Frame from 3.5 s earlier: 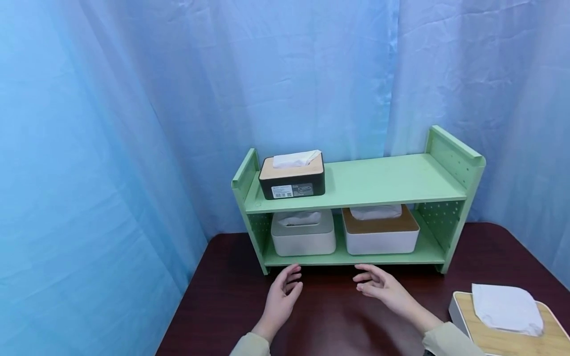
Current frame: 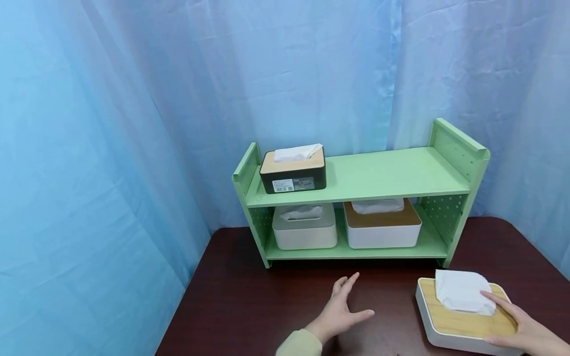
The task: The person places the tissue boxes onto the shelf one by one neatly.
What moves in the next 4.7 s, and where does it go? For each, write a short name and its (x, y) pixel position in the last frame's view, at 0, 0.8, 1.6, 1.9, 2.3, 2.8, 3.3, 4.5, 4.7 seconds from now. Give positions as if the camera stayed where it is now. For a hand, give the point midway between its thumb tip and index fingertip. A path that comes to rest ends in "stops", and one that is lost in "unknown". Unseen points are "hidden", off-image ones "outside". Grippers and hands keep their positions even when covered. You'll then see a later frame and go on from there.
white tissue box with light bamboo lid: hidden (411, 303) (382, 300) (379, 301) (380, 302) (380, 302) (378, 304) (370, 299) (371, 292)
left hand: (370, 290) (378, 297) (372, 304) (367, 305) (365, 305) (363, 305) (361, 308) (351, 302) (351, 295)

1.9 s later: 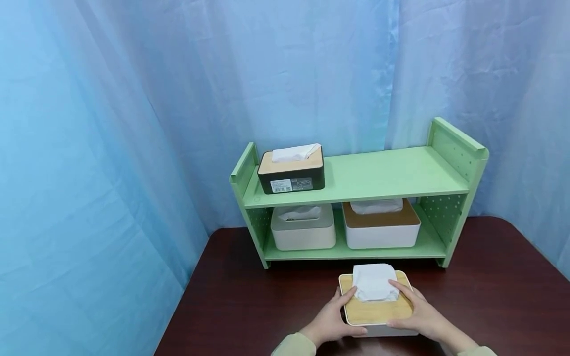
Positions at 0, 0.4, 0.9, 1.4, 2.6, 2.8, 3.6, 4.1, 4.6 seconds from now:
white tissue box with light bamboo lid: (378, 302) (378, 303) (379, 303) (377, 305) (368, 299) (370, 292) (379, 239) (385, 204) (382, 201)
left hand: (366, 306) (364, 306) (362, 306) (360, 309) (350, 303) (350, 296) (355, 249) (359, 215) (359, 211)
right hand: (392, 299) (397, 301) (400, 302) (398, 304) (391, 301) (393, 295) (409, 245) (415, 209) (412, 206)

